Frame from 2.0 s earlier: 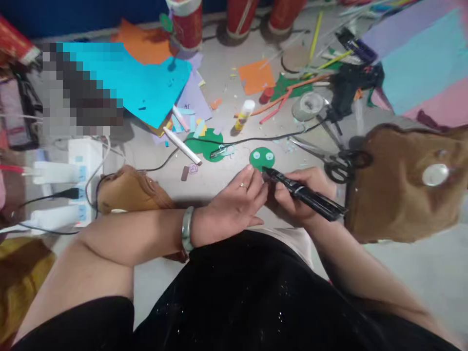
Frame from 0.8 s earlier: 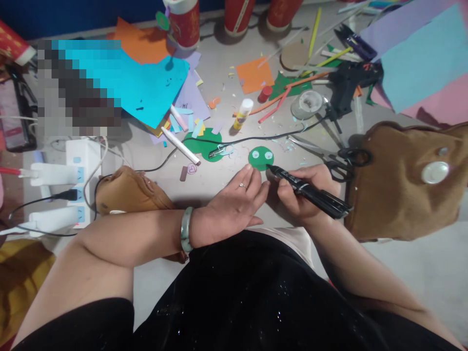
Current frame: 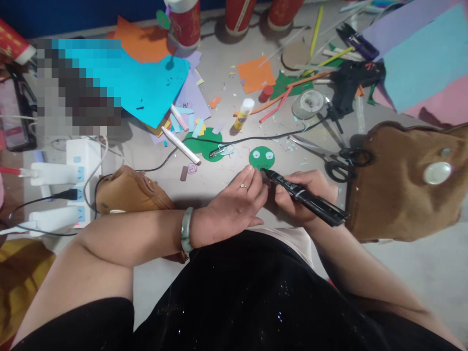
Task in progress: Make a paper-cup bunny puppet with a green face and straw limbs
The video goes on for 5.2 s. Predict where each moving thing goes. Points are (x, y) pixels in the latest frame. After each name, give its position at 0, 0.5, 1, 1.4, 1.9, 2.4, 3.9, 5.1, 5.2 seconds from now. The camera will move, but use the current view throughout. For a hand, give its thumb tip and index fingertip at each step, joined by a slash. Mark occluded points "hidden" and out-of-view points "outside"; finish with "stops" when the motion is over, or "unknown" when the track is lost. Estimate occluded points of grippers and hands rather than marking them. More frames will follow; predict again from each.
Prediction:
black marker: (306, 196) (308, 193) (303, 195) (312, 193) (310, 191) (310, 191) (417, 151) (395, 112) (382, 110)
left hand: (259, 219)/(265, 179) (259, 219)/(265, 178) (260, 220)/(262, 180) (259, 221)/(266, 178) (260, 221)/(265, 179) (260, 222)/(266, 179) (266, 213)/(267, 174) (272, 195)/(255, 180) (270, 196)/(256, 182)
right hand: (275, 184)/(282, 181) (277, 182)/(283, 179) (272, 183)/(278, 180) (277, 182)/(284, 177) (276, 180)/(285, 176) (278, 179)/(284, 174) (371, 116)/(360, 101) (401, 82)/(393, 72) (377, 92)/(372, 87)

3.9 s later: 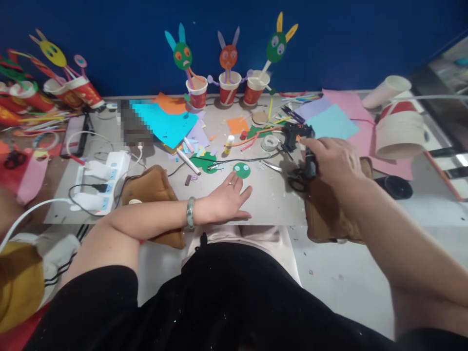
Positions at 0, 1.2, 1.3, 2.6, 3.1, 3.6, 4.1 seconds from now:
black marker: (310, 161) (308, 147) (303, 146) stops
yellow glue stick: (229, 144) (229, 144) (229, 144) (229, 145) (256, 138) (262, 170) (260, 172)
left hand: (249, 215)/(249, 185) (252, 198)/(240, 189) (250, 199)/(241, 191) (251, 201)/(243, 190) (249, 198)/(243, 189) (245, 196)/(245, 189) (245, 198)/(247, 187)
right hand: (304, 151)/(299, 143) (316, 135)/(314, 131) (305, 139)/(305, 137) (225, 156)/(227, 145) (248, 141)/(249, 144) (256, 171)/(260, 169) (253, 173)/(260, 171)

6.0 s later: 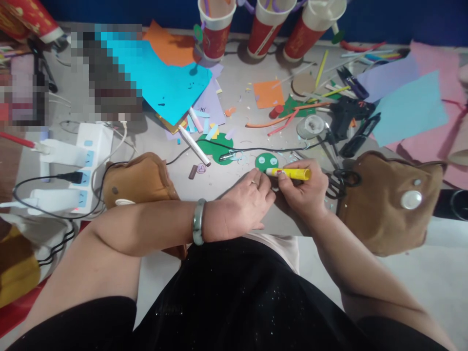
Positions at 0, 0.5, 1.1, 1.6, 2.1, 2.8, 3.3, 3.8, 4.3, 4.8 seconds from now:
yellow glue stick: (290, 173) (298, 168) (288, 171) (289, 173) (302, 168) (287, 171) (311, 163) (317, 154) (310, 153) (290, 177)
right hand: (275, 171)/(283, 170) (287, 165)/(294, 165) (274, 170)/(282, 168) (277, 171)/(284, 170) (291, 165)/(298, 165) (276, 170)/(284, 171) (301, 159)/(308, 163) (310, 156)/(322, 153) (299, 159)/(311, 145) (278, 176)/(279, 176)

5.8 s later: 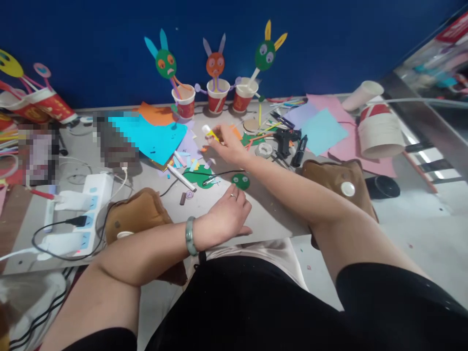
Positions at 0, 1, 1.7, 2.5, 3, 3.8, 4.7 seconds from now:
yellow glue stick: (211, 134) (202, 130) stops
right hand: (203, 140)/(206, 137) (264, 123)/(264, 124) (285, 125)/(284, 126) (256, 149)/(255, 150) (243, 174)/(243, 176) unknown

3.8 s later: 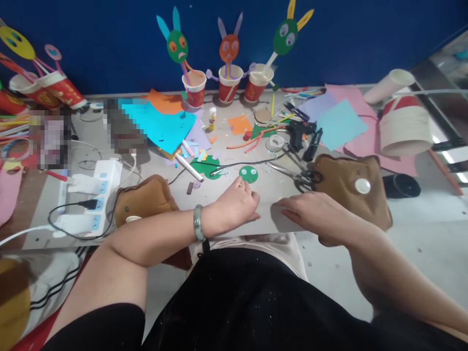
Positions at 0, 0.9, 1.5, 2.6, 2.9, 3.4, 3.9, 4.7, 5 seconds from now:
tiny pale paper scrap: hidden hidden hidden hidden (271, 168) (270, 188) stops
left hand: (258, 214)/(247, 197) (256, 215)/(247, 195) (258, 215)/(250, 196) (259, 215)/(251, 196) (259, 215)/(250, 196) (270, 196)/(265, 191) (265, 184)/(261, 190) stops

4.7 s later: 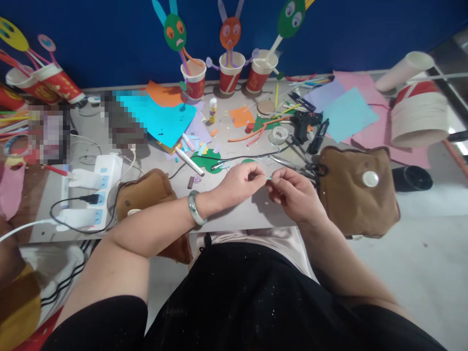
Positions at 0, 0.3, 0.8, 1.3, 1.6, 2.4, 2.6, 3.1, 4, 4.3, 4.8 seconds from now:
black-handled scissors: (300, 169) (300, 169) (300, 169) (300, 169) (300, 169) (300, 169) (300, 169) (300, 171) (361, 155) (346, 155) (278, 138)
tiny pale paper scrap: (268, 178) (269, 180) (269, 180) (266, 183) (267, 182) (269, 181) (269, 181) (265, 175) (258, 159) (259, 158) (250, 147)
left hand: (264, 177)/(261, 182) (267, 177)/(263, 181) (267, 178)/(263, 182) (260, 183)/(260, 186) (263, 187)/(261, 187) (269, 180)/(265, 182) (271, 182)/(266, 181) (264, 172)/(262, 174) (258, 159)/(256, 161) (258, 159)/(255, 161) (248, 150)/(246, 149)
right hand: (264, 176)/(273, 182) (264, 175)/(272, 182) (268, 177)/(275, 181) (262, 179)/(271, 183) (263, 174)/(272, 179) (262, 181)/(270, 187) (267, 179)/(272, 187) (313, 178)/(318, 171) (323, 181)/(328, 180) (303, 177)/(312, 181) (279, 149)/(289, 153)

